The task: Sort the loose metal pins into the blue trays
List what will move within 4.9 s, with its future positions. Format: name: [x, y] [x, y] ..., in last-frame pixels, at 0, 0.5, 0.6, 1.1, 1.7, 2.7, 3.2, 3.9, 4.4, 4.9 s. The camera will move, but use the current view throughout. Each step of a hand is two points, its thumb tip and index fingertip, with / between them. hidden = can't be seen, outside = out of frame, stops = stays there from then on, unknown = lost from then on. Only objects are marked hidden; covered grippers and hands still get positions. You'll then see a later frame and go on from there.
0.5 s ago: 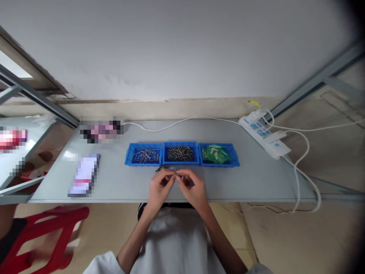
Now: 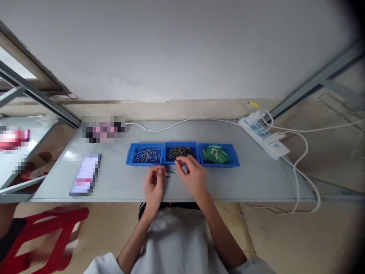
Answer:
dark metal pin: hidden [172, 172] [173, 173] [175, 171] [174, 173] [181, 151] hidden hidden hidden hidden
silver metal pin: hidden hidden hidden hidden hidden hidden hidden [176, 177] [177, 178] [143, 156]
left hand: [161, 169]/[164, 168] [167, 170]/[170, 169] [172, 172]/[174, 171] [175, 173]/[174, 175] [174, 174]/[173, 176] [167, 177]/[170, 179] [167, 175]/[169, 175] [174, 178]/[176, 179] [175, 178]/[177, 178] [143, 159]/[143, 157]
right hand: [178, 162]/[175, 162] [175, 173]/[173, 174] [176, 174]/[175, 174] [178, 174]/[176, 172] [178, 174]/[174, 173] [184, 152]/[184, 152] [185, 156]/[184, 157] [178, 178]/[176, 177] [179, 177]/[175, 177] [174, 176]/[171, 175]

